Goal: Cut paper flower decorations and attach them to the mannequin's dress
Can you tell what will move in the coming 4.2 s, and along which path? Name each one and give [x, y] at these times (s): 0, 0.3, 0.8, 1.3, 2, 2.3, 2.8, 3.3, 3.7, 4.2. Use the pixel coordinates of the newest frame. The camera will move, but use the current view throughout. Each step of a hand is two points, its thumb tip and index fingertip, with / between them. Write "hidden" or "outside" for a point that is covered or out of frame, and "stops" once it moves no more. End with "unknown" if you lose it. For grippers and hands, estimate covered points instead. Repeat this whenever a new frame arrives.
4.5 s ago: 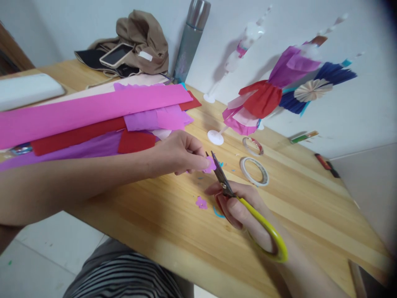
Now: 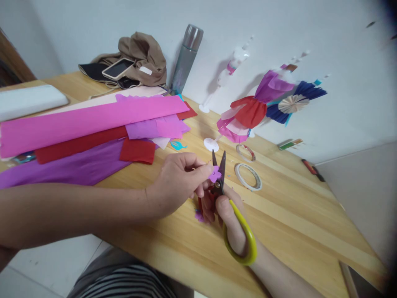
scissors with yellow and red handles: [221, 195] [220, 195] [221, 195] [222, 195] [224, 198] [224, 199] [232, 193] [232, 184] [223, 184] [219, 185]
purple paper flower: [215, 174] [214, 174] [214, 174] [214, 174] [212, 174] [210, 174] [209, 171] [198, 162] [191, 163] [186, 163]
left hand: [211, 167]/[208, 184] [210, 167]/[207, 183] [210, 168]/[209, 183] [210, 168]/[207, 179] [211, 168]/[206, 173] [212, 168]/[205, 174] [211, 165]/[204, 172] [199, 157]/[190, 166] [188, 160]/[182, 166] [184, 161]/[177, 165]
right hand: [219, 197]/[203, 200] [218, 197]/[201, 201] [220, 197]/[201, 200] [221, 198]/[202, 202] [226, 200]/[201, 199] [224, 201]/[202, 203] [228, 190]/[208, 194] [217, 180]/[215, 184] [208, 183]/[215, 185] [206, 183]/[214, 178]

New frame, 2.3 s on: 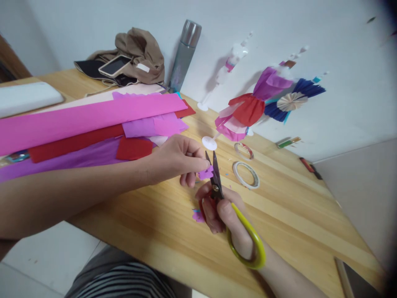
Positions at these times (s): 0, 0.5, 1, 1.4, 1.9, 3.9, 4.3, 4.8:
scissors with yellow and red handles: [219, 197] [227, 191] [230, 183] [221, 183] [216, 183] [210, 172] stops
purple paper flower: [206, 172] [205, 170] [196, 161] [188, 161] [183, 161] stops
purple paper flower: [198, 216] [198, 216] [198, 216] [198, 216] [198, 216] [198, 216] [204, 200] [213, 180]
left hand: [208, 166]/[201, 172] [207, 163]/[200, 171] [197, 155]/[187, 165] [185, 159]/[180, 164] [181, 159]/[175, 164] [200, 167]/[188, 174] [213, 168]/[201, 180] [219, 192]/[206, 193]
right hand: [219, 200]/[199, 201] [224, 189]/[205, 192] [214, 178]/[212, 183] [206, 182]/[213, 183] [204, 181]/[212, 176] unknown

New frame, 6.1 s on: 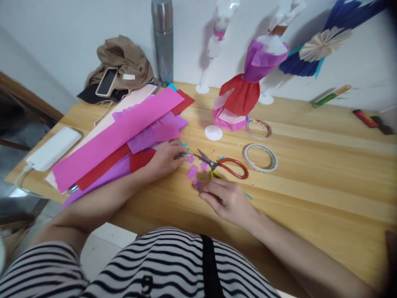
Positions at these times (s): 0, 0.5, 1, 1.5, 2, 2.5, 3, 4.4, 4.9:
turquoise paper cutout: [183, 144] [183, 144] [183, 144] [183, 144] [183, 144] [179, 147] [159, 118] [235, 84] [246, 89]
turquoise paper cutout: [185, 149] [185, 149] [185, 149] [185, 149] [185, 149] [185, 149] [185, 149] [242, 113] [244, 112]
left hand: [186, 157]/[188, 156] [187, 158]/[184, 163] [190, 158]/[181, 170] [177, 148]/[175, 153] [177, 149]/[178, 149] [189, 150]/[187, 153] [157, 121]/[160, 122] [224, 111]/[217, 119] [220, 118]/[223, 121]
right hand: [201, 191]/[199, 194] [200, 196]/[196, 197] [202, 196]/[202, 200] [203, 201]/[209, 208] [202, 203]/[206, 208] [214, 181]/[211, 185] [188, 150]/[183, 148] [220, 121]/[240, 126] [225, 118]/[231, 123]

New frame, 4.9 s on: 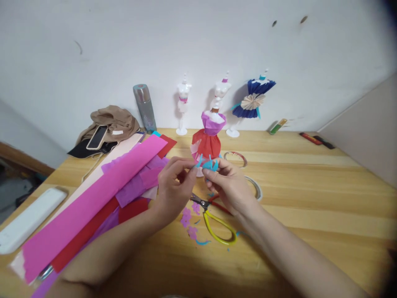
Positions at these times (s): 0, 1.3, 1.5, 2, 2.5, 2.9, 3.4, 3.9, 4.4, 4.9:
turquoise paper cutout: [200, 162] [202, 167] [202, 167] [197, 166] [200, 167] [199, 167] [196, 169] [197, 172] [194, 172] [192, 176]
turquoise paper cutout: [211, 166] [207, 171] [206, 170] [204, 168] [203, 169] [203, 169] [201, 171] [203, 172] [199, 173] [198, 177]
left hand: [195, 170]/[199, 172] [195, 175]/[201, 172] [195, 176]/[200, 174] [192, 165]/[196, 169] [196, 173]/[199, 173] [196, 177]/[198, 175] [203, 173]/[195, 179] [207, 176]/[195, 180] [202, 170]/[192, 179] [204, 176]/[195, 179]
right hand: [199, 170]/[207, 171] [198, 172]/[205, 172] [197, 173]/[202, 172] [199, 169]/[204, 172] [197, 170]/[199, 173] [198, 170]/[200, 172] [197, 175]/[201, 172] [194, 178]/[199, 174] [192, 179]/[199, 181] [197, 169]/[202, 184]

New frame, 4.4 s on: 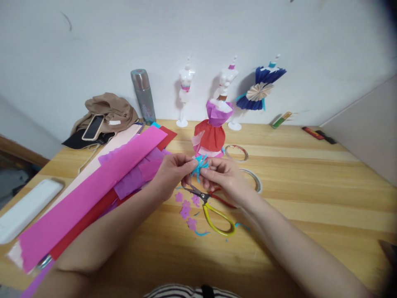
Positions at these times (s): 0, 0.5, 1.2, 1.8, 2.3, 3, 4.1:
left hand: [205, 162]/[194, 171] [207, 168]/[197, 171] [204, 166]/[195, 171] [199, 164]/[193, 169] [197, 152]/[193, 170] [200, 157]/[193, 173] [202, 166]/[193, 176]
right hand: [195, 171]/[201, 174] [200, 161]/[204, 176] [196, 166]/[202, 174] [196, 166]/[203, 176] [194, 167]/[203, 177] [195, 166]/[204, 177] [198, 171]/[203, 174]

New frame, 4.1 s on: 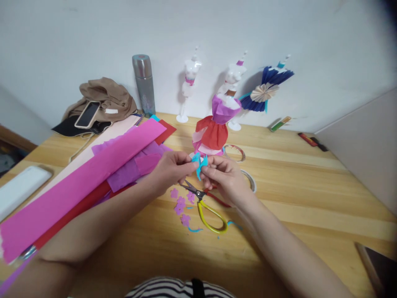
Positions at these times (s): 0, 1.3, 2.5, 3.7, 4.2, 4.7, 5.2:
turquoise paper cutout: [199, 162] [199, 161] [199, 164] [194, 157] [200, 168] stops
turquoise paper cutout: [202, 165] [202, 163] [202, 165] [196, 160] [202, 170] [206, 174] [204, 176]
left hand: [202, 163]/[192, 172] [207, 174]/[201, 175] [200, 166]/[190, 173] [196, 161]/[189, 165] [202, 171]/[193, 176] [202, 177]/[195, 184] [203, 175]/[197, 184]
right hand: [197, 168]/[202, 171] [196, 165]/[204, 171] [197, 168]/[203, 173] [206, 188]/[211, 193] [211, 185]/[205, 181] [197, 179]/[203, 176] [201, 179]/[205, 175]

